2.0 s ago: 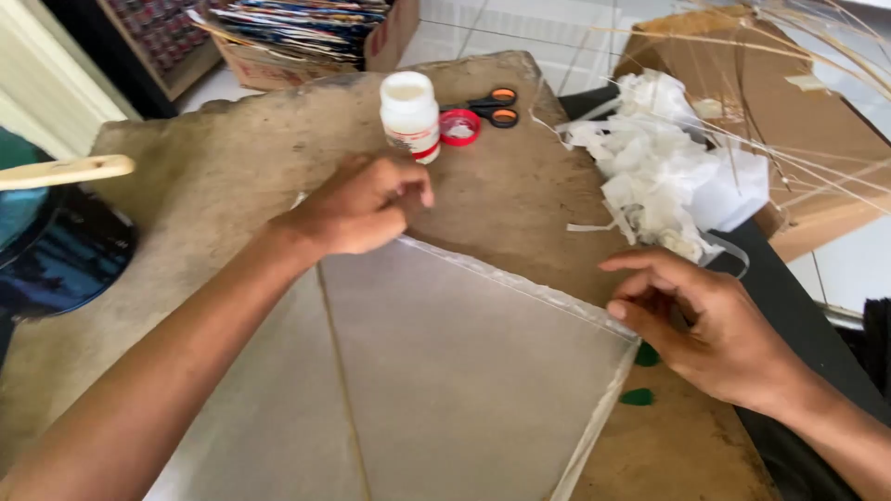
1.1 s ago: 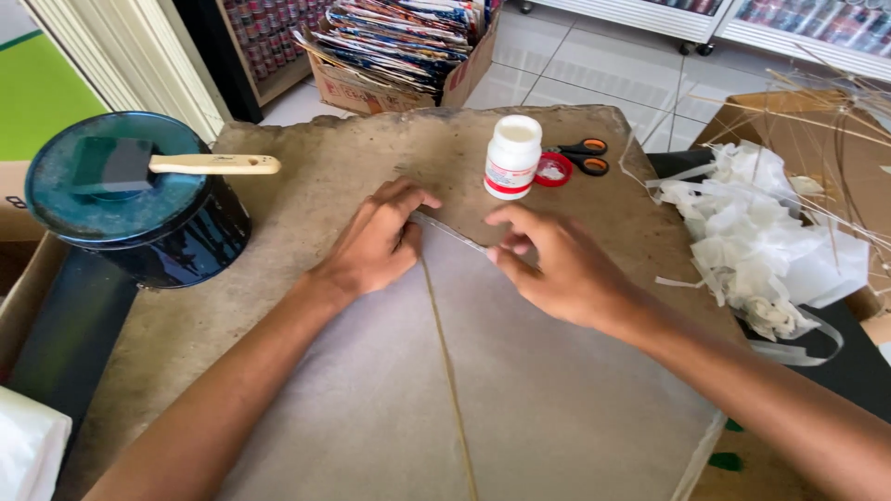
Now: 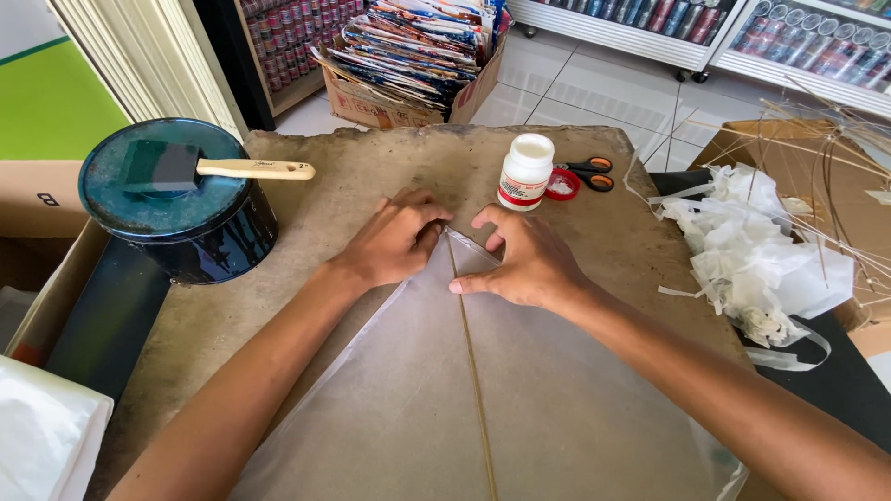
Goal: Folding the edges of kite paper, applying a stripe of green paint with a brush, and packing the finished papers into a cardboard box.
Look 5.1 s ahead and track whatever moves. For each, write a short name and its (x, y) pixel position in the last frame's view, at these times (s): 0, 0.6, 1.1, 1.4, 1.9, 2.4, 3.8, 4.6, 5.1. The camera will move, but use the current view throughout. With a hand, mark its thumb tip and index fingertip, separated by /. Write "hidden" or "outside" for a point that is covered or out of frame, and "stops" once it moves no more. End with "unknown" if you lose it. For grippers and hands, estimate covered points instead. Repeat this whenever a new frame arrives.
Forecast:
right hand: (457, 292)/(476, 230) (456, 291)/(467, 220) (451, 289)/(460, 211) (449, 287)/(458, 207) (448, 284)/(459, 202) (445, 246)/(456, 194) (452, 252)/(457, 205) (460, 257)/(458, 207) (466, 257)/(450, 210)

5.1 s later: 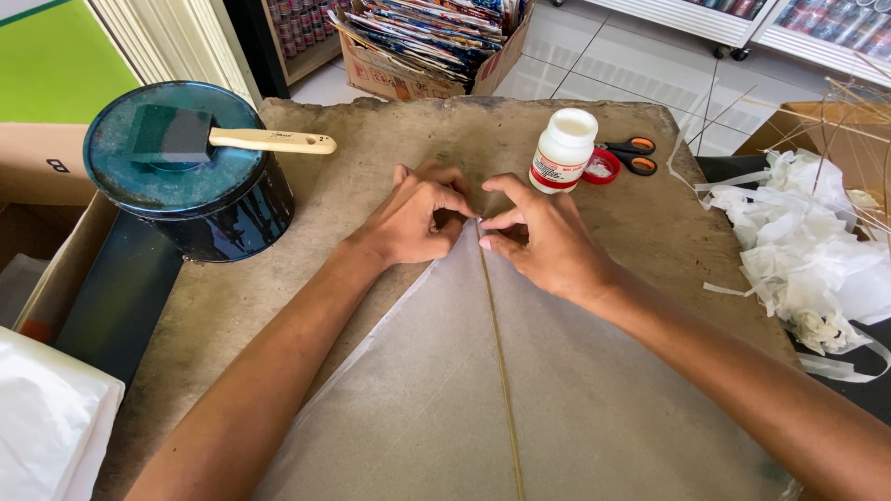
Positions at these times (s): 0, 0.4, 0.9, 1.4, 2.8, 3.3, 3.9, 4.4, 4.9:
translucent white paper kite: (507, 390) (508, 393) (508, 392) (507, 393) (505, 393) (504, 399) (514, 409) stops
left hand: (458, 224)/(477, 228) (459, 225)/(461, 237) (473, 235)/(491, 217) (497, 247)/(518, 233) (481, 243)/(510, 242) (478, 247)/(511, 248) (546, 300)/(573, 280) (547, 301)/(582, 282) (548, 300)/(580, 284)
right hand: (495, 244)/(479, 192) (501, 253)/(486, 191) (523, 266)/(512, 195) (538, 264)/(524, 216) (537, 268)/(520, 217) (555, 282)/(542, 217) (607, 336)/(606, 253) (607, 316)/(597, 256) (612, 323)/(603, 261)

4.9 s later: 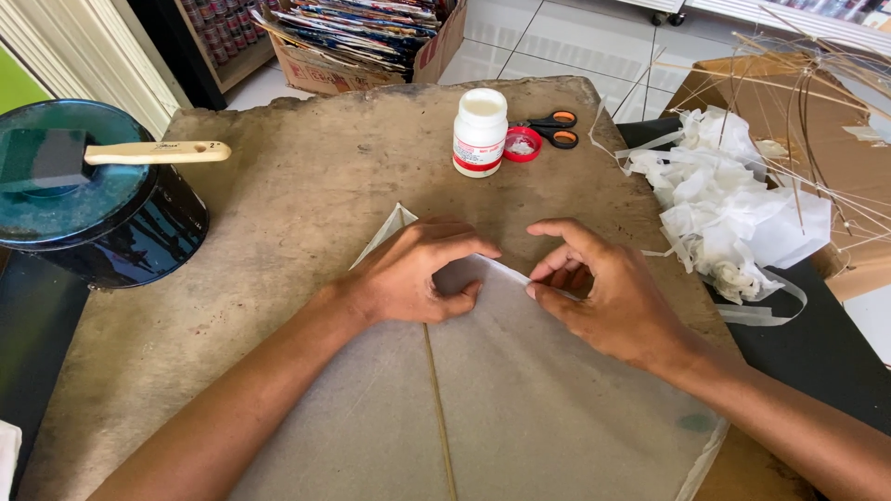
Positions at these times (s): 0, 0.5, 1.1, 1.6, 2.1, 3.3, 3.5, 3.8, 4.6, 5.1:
translucent white paper kite: (451, 395) (451, 396) (451, 394) (452, 392) (451, 394) (453, 394) (451, 393) (460, 404) stops
left hand: (476, 282)/(503, 262) (477, 283)/(498, 263) (476, 284)/(495, 267) (472, 288)/(486, 265) (469, 289)/(486, 260) (455, 279)/(475, 229) (477, 286)/(489, 228) (566, 323)/(594, 294) (577, 316)/(597, 309) (567, 320)/(593, 314)
right hand: (539, 296)/(525, 236) (537, 293)/(522, 244) (538, 293)/(520, 254) (546, 303)/(523, 253) (547, 312)/(509, 244) (604, 339)/(594, 248) (599, 335)/(589, 244) (611, 342)/(603, 252) (634, 350)/(623, 280) (641, 362)/(625, 285)

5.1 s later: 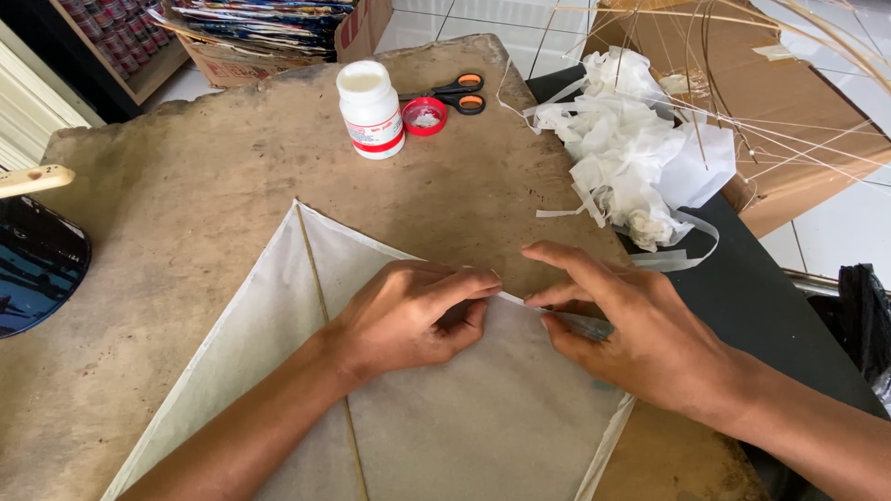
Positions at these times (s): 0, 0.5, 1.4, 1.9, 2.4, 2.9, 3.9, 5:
translucent white paper kite: (370, 404) (372, 402) (364, 409) (380, 416) (376, 375) (380, 369) (377, 379) (375, 378)
left hand: (473, 297)/(494, 287) (479, 302)/(493, 294) (444, 335)/(473, 307) (519, 341)/(520, 313) (584, 350)/(608, 329) (581, 349)/(615, 334) (580, 353)/(616, 343) (581, 357)/(600, 359)
right hand: (554, 328)/(525, 252) (555, 332)/(525, 256) (565, 366)/(501, 273) (607, 362)/(602, 254) (625, 360)/(617, 272) (629, 363)/(618, 277) (639, 363)/(623, 280) (679, 383)/(623, 296)

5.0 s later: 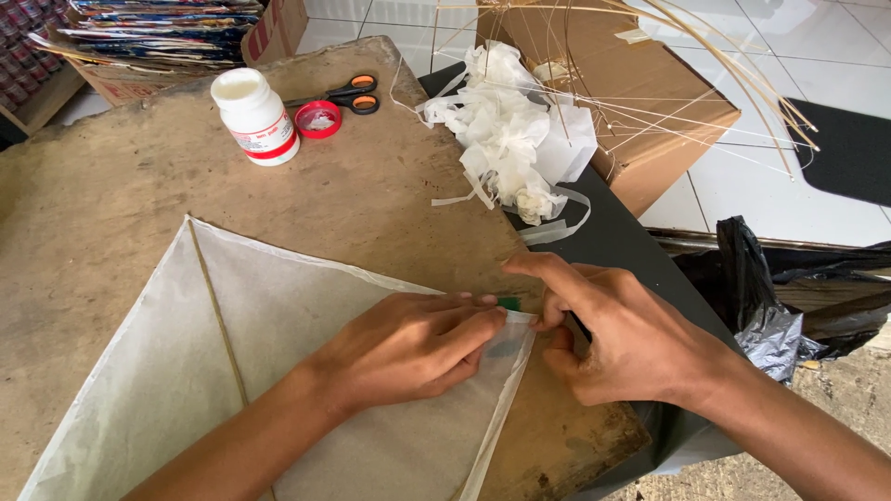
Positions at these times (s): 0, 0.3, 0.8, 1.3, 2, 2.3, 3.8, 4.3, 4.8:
translucent white paper kite: (267, 379) (270, 379) (273, 379) (275, 380) (270, 403) (267, 435) (276, 449) (278, 444) (276, 435)
left hand: (471, 329)/(485, 328) (464, 333)/(486, 326) (471, 331)/(487, 322) (474, 335)/(473, 296) (427, 345)/(458, 307) (403, 348)/(387, 351) (245, 347)/(237, 299) (310, 360)/(302, 265) (315, 354)/(298, 254)
right hand: (562, 340)/(503, 268) (565, 354)/(507, 281) (572, 345)/(512, 288) (554, 362)/(492, 296) (573, 335)/(511, 285) (501, 327)/(497, 317) (353, 298)/(333, 257) (346, 310)/(327, 271) (356, 306)/(325, 277)

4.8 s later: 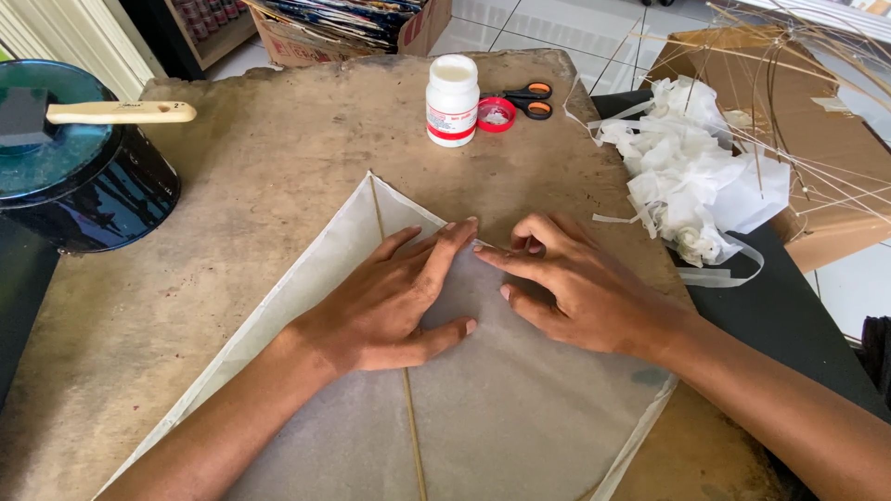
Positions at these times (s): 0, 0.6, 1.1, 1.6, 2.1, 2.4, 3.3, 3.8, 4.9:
left hand: (465, 323)/(474, 229) (469, 324)/(477, 230) (470, 326)/(474, 234) (469, 326)/(475, 233) (469, 328)/(483, 245) (469, 326)/(482, 250) (472, 327)/(479, 261) (461, 304)/(469, 242) (360, 356)/(403, 353)
right hand: (508, 291)/(482, 257) (509, 291)/(496, 264) (509, 292)/(495, 268) (509, 292)/(497, 269) (529, 297)/(513, 275) (534, 300)/(526, 286) (531, 294)/(492, 253) (521, 285)/(499, 264) (479, 335)/(521, 339)

